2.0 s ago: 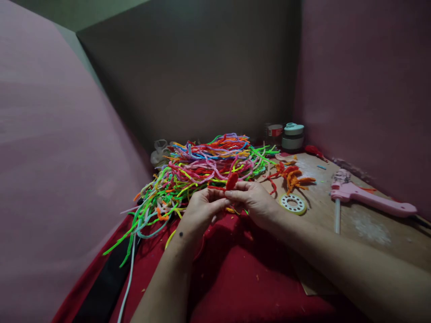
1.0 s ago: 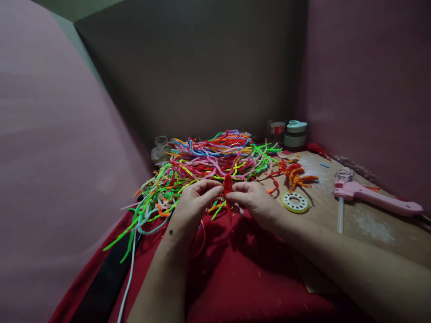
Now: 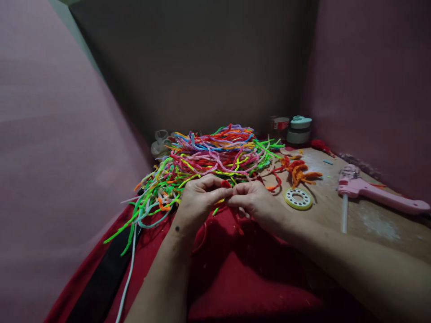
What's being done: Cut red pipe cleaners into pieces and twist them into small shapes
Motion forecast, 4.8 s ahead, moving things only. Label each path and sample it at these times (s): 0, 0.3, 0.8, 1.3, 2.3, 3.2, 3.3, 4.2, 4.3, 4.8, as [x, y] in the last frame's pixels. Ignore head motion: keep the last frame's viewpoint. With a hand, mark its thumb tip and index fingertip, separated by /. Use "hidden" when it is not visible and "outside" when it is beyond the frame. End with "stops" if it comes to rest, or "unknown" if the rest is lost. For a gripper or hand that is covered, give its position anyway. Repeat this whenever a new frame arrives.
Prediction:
small twisted red pipe cleaner shape: [226, 186] [229, 191] [234, 180] [234, 182] [240, 177] [242, 180] [241, 180] [234, 182] [237, 180] [237, 176]
left hand: [239, 189]/[235, 190] [233, 183]/[233, 188] [238, 192]/[241, 190] [241, 192]/[241, 187] [236, 185]/[240, 186] [236, 188]/[236, 195] [234, 187]/[234, 194] [233, 190]/[241, 204] [239, 192]/[240, 208] [235, 187]/[238, 194]
right hand: [235, 201]/[240, 206] [234, 201]/[242, 203] [238, 182]/[239, 188] [236, 185]/[238, 188] [240, 181]/[249, 186] [240, 186]/[249, 192] [237, 186]/[246, 191] [237, 191]/[239, 195] [238, 190]/[239, 190] [237, 182]/[239, 184]

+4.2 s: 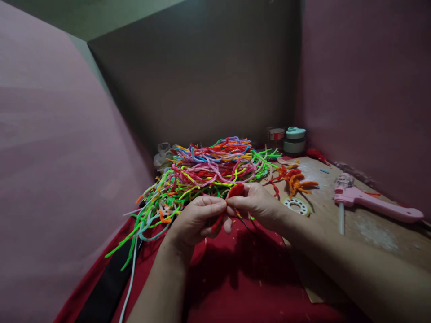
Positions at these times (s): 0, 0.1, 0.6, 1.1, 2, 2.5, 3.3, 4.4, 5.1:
small twisted red pipe cleaner shape: [233, 193] [236, 191] [236, 187] [239, 185] [233, 183] [220, 189] [220, 186] hidden hidden
left hand: [232, 201]/[240, 214] [238, 203]/[239, 219] [235, 198]/[237, 205] [238, 198]/[240, 209] [228, 194]/[232, 195] [231, 190]/[229, 195] [233, 194]/[230, 201] [279, 154]/[278, 155] [210, 179]/[207, 175]
right hand: [235, 202]/[237, 205] [237, 200]/[238, 201] [236, 193]/[238, 195] [238, 190]/[238, 189] [237, 188]/[241, 192] [229, 205]/[232, 209] [228, 202]/[231, 212] [222, 241]/[220, 239] [227, 270]/[230, 271]

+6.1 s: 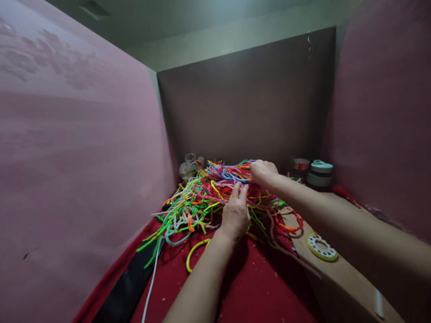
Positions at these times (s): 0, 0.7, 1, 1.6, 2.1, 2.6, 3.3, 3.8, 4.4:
long red pipe cleaner: [248, 172] [240, 177] [248, 201] [245, 203] [244, 208] [241, 207] [241, 209] [242, 210] [242, 213]
scissors with red and yellow handles: [207, 242] [207, 242] [207, 242] [207, 242] [207, 242] [214, 241] [231, 252] [235, 249] [237, 249]
thin dark metal rod: hidden hidden [276, 260] [271, 251] hidden hidden [279, 257] stops
left hand: [249, 200]/[254, 182] [259, 178]/[260, 182] [248, 188]/[243, 191] [251, 191]/[248, 194] [230, 213]/[226, 217] [212, 252]/[214, 243] [225, 266]/[231, 241] [225, 261]/[231, 240] [226, 265]/[232, 242]
right hand: [258, 171]/[258, 171] [274, 204]/[269, 209] [278, 207]/[275, 212] [263, 214]/[260, 212] [269, 225]/[266, 221] [271, 227]/[266, 221] [270, 226]/[266, 222] [270, 227]/[265, 225] [269, 228]/[266, 226]

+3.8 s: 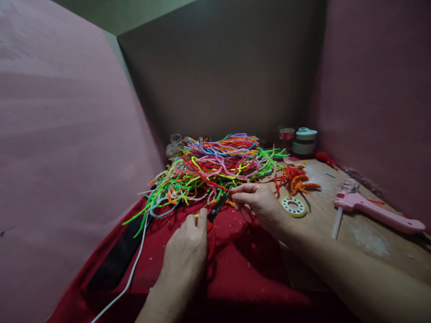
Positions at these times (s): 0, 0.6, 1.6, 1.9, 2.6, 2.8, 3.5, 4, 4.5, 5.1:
long red pipe cleaner: [211, 181] [212, 184] [211, 187] [216, 178] [217, 193] [216, 195] [215, 184] [226, 175] stops
scissors with red and yellow handles: [211, 217] [213, 217] [209, 213] [196, 212] [188, 188] [186, 188] [183, 190] [219, 201] stops
left hand: [200, 227]/[208, 210] [200, 230]/[209, 212] [213, 225]/[215, 209] [218, 211]/[211, 198] [216, 182]/[210, 176] [215, 183]/[209, 178] [209, 184]/[205, 182] [215, 210]/[221, 191] stops
right hand: [237, 194]/[235, 193] [238, 196]/[235, 194] [238, 196]/[235, 194] [239, 186]/[240, 188] [235, 198]/[235, 198] [232, 198]/[239, 200] [239, 192]/[243, 194] [244, 181]/[249, 186] [244, 182]/[245, 183] [242, 183]/[244, 183]

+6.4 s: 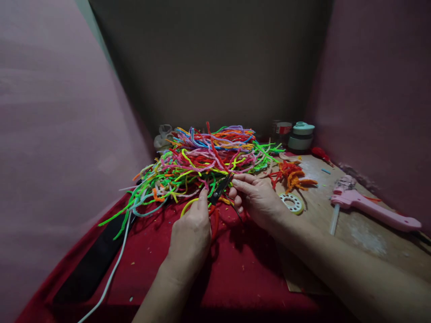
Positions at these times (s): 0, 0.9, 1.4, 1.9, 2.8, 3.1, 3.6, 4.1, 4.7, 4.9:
long red pipe cleaner: [219, 161] [223, 169] [223, 168] [223, 169] [220, 165] [219, 177] [212, 180] [207, 189] [242, 219] [245, 223]
scissors with red and yellow handles: [213, 199] [214, 200] [215, 200] [214, 200] [215, 201] [208, 196] [194, 200] [143, 178] [182, 186] [174, 184]
left hand: [207, 212]/[212, 188] [213, 211]/[213, 189] [210, 214]/[211, 188] [209, 214]/[209, 189] [210, 215]/[211, 191] [210, 211]/[208, 190] [219, 199]/[210, 187] [186, 174]/[172, 163] [220, 189]/[209, 172] [210, 186]/[200, 171]
right hand: [237, 179]/[239, 177] [238, 180]/[242, 178] [240, 182]/[243, 178] [238, 183]/[241, 180] [238, 183]/[239, 179] [237, 183]/[237, 180] [234, 183]/[240, 188] [225, 189]/[234, 197] [225, 200]/[221, 212] [226, 199]/[223, 211]

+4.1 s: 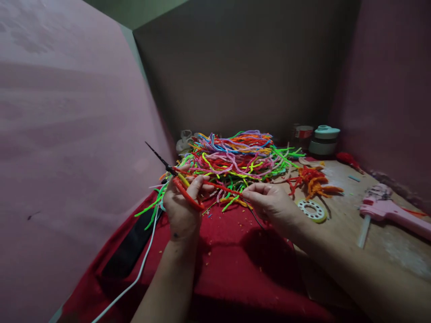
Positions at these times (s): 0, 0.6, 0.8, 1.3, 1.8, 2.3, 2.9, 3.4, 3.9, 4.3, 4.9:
long red pipe cleaner: [228, 189] [261, 219] [264, 223] [271, 236] [300, 260] [304, 255] [305, 255] [306, 255] [302, 256] [301, 254] [298, 257]
scissors with red and yellow handles: [176, 177] [207, 185] [200, 183] [206, 186] [202, 190] [232, 198] [232, 199] [232, 199] [231, 200] [231, 199] [226, 195]
left hand: [211, 174]/[198, 165] [240, 190]/[230, 174] [231, 186]/[221, 172] [235, 190]/[226, 176] [226, 185]/[221, 181] [233, 208]/[232, 189] [231, 212]/[231, 190] [229, 209]/[229, 190] [226, 209]/[228, 192] [226, 209]/[228, 192] [239, 202]/[235, 190]
right hand: [245, 190]/[252, 198] [245, 200]/[241, 211] [245, 200]/[243, 210] [243, 207]/[242, 206] [248, 193]/[249, 197] [259, 181]/[258, 182] [260, 180]/[260, 184] [261, 180]/[261, 181] [259, 181]/[259, 181] [258, 182]/[257, 183] [255, 183]/[254, 184]

